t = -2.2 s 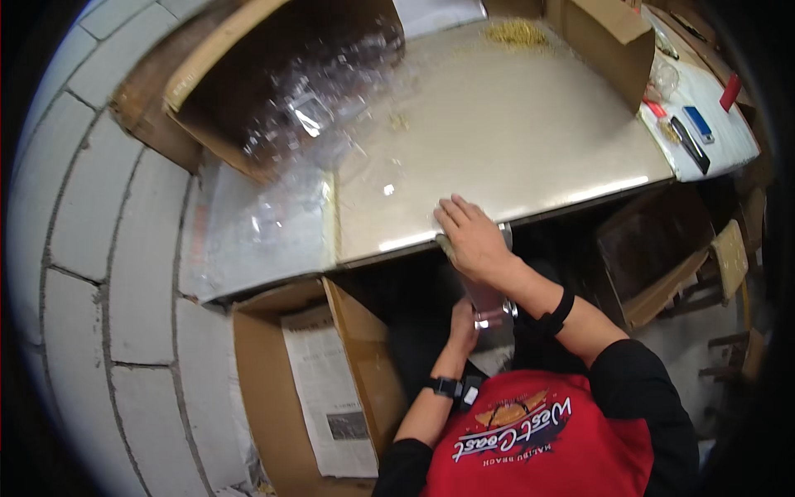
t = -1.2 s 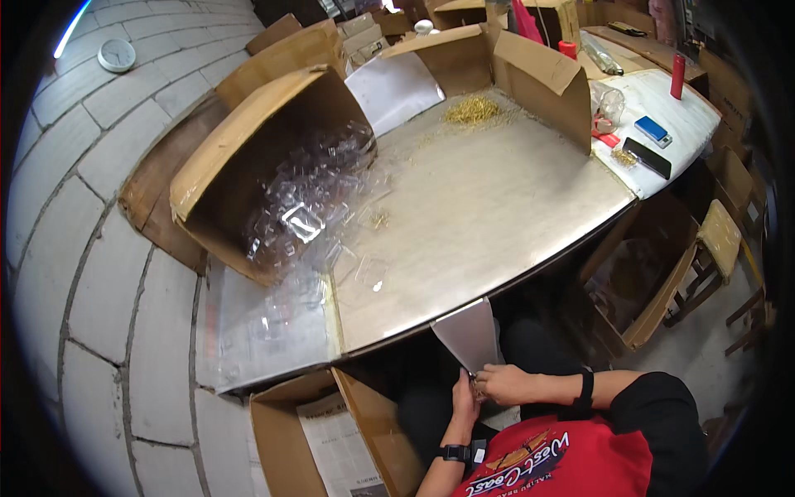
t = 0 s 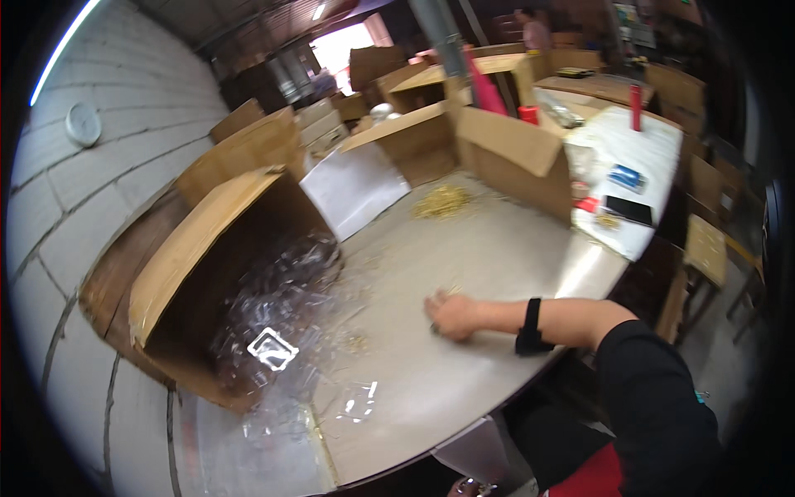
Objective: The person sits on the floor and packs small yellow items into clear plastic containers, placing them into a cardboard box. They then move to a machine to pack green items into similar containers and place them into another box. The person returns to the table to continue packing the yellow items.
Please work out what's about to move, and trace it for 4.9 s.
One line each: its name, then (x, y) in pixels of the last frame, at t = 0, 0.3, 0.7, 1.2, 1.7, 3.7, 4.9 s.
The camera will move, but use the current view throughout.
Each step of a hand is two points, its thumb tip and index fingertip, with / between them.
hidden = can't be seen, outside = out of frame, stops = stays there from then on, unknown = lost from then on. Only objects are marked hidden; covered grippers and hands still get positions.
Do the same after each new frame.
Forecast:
clear plastic container: (470, 488) (483, 489) (500, 478) (498, 483) outside (459, 487) (476, 482)
left hand: (471, 481)/(473, 477) (476, 484)/(473, 475) (478, 469)/(490, 463) (477, 468)/(489, 461) (474, 490)/(484, 484) (421, 489)/(443, 474) (449, 485)/(463, 469)
right hand: (447, 327)/(434, 308) (471, 390)/(447, 378) (446, 409)/(432, 389) (506, 487)/(488, 478) outside/(475, 489) (507, 455)/(496, 435) outside

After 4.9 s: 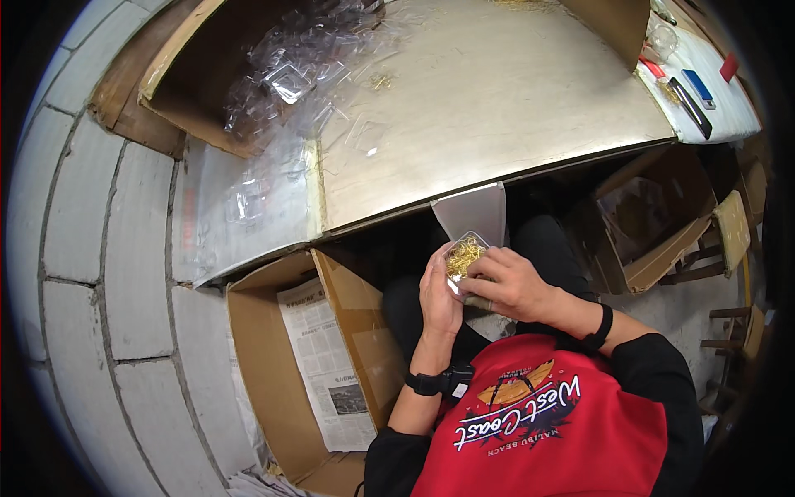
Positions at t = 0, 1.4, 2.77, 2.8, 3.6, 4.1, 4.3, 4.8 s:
pile of gold safety pins: (522, 2) (522, 2) (522, 2) (522, 2) outside (476, 64) (479, 84) (499, 25)
left hand: (437, 256)/(455, 244) (453, 268)/(456, 248) (342, 292)/(335, 292) (341, 294)/(331, 293) (277, 259)/(279, 249) (378, 160)/(366, 147) (384, 160)/(373, 153) (368, 162)/(357, 164)
right hand: (475, 298)/(471, 283) (485, 291)/(469, 257) (494, 236)/(462, 214) (490, 236)/(459, 217) outside (502, 64)/(486, 54) (497, 74)/(485, 43) (519, 7)/outside

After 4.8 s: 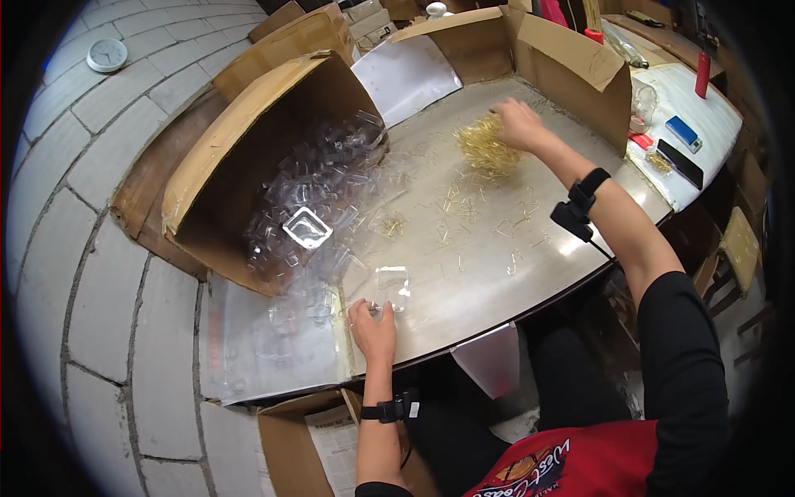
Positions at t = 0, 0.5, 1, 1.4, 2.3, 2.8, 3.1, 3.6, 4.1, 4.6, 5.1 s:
clear plastic container: (389, 291) (376, 325) (376, 325) (409, 375) (509, 396) (499, 408) (496, 409) (490, 411) stops
pile of gold safety pins: (489, 145) (466, 145) stops
left hand: (385, 307)/(374, 309) (367, 321)/(362, 318) (371, 329)/(364, 321) (388, 375)/(388, 360) (483, 383)/(500, 378) (488, 397)/(494, 394) (485, 395)/(488, 391) (488, 391)/(490, 385) (487, 427)/(473, 401) (489, 417)/(479, 395) (480, 410)/(481, 398)
right hand: (505, 129)/(496, 112) (460, 223)/(468, 193) (419, 219)/(415, 195) (485, 257)/(482, 231) (525, 378)/(506, 368) (552, 152)/(552, 138) (530, 112)/(520, 99) (533, 156)/(532, 136) (498, 269)/(486, 249) (452, 302)/(442, 280) (415, 285)/(404, 276)

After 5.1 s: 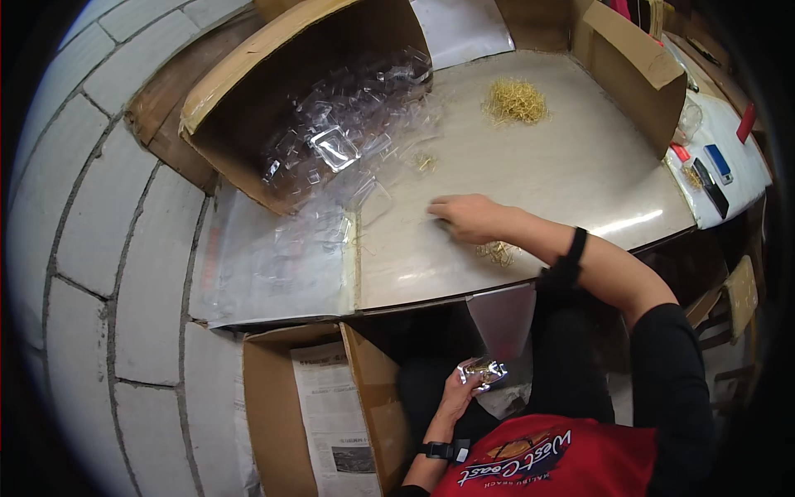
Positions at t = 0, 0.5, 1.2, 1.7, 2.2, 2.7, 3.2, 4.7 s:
clear plastic container: (483, 374) (486, 375) (507, 365) (509, 375) (490, 383) (484, 378) (477, 381) (500, 374)
left hand: (477, 372)/(479, 361) (463, 364)/(479, 360) (488, 346)/(502, 344) (487, 357)/(506, 360) (471, 357)/(490, 356) (465, 356)/(486, 353) (472, 375)/(478, 370) (483, 357)/(497, 359)
right hand: (445, 224)/(435, 214) (385, 267)/(371, 249) (489, 264)/(482, 241) (543, 362)/(530, 348) (505, 393)/(490, 374) (505, 390)/(487, 373) (453, 165)/(449, 157) (520, 249)/(505, 234)

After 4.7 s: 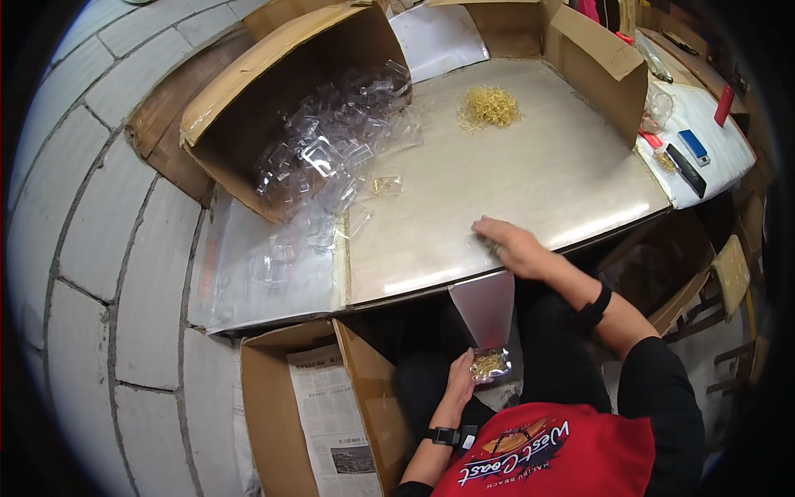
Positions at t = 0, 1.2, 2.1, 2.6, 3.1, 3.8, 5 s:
clear plastic container: (489, 365) (482, 369) (479, 372) (494, 355) (492, 376) (493, 356) (330, 368)
left hand: (471, 350)/(485, 351) (464, 351)/(479, 351) (467, 357)/(473, 358) (474, 334)/(490, 333) (473, 355)/(493, 362) (471, 342)/(487, 337) (318, 369)/(320, 366)
right hand: (494, 241)/(479, 228) (610, 175)/(617, 163) (549, 181)/(543, 166) (505, 303)/(499, 274) (531, 353)/(523, 341) (513, 337)/(505, 321) (561, 298)/(561, 300)

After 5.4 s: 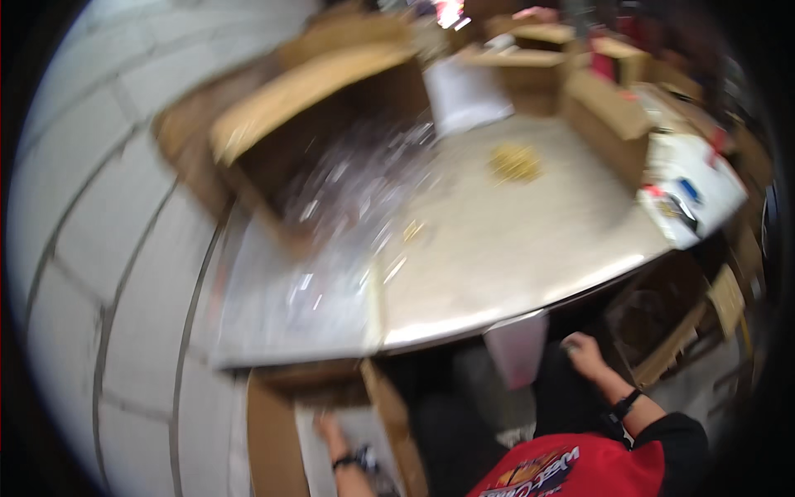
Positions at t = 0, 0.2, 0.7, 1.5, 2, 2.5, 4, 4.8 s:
left hand: (312, 419)/(304, 418) (325, 395)/(321, 392) (464, 385)/(458, 374) (513, 273)/(506, 285) (661, 298)/(655, 306) unknown
right hand: (560, 348)/(555, 346) (572, 352)/(566, 351) (616, 382)/(610, 383) (653, 434)/(647, 436) outside outside unknown

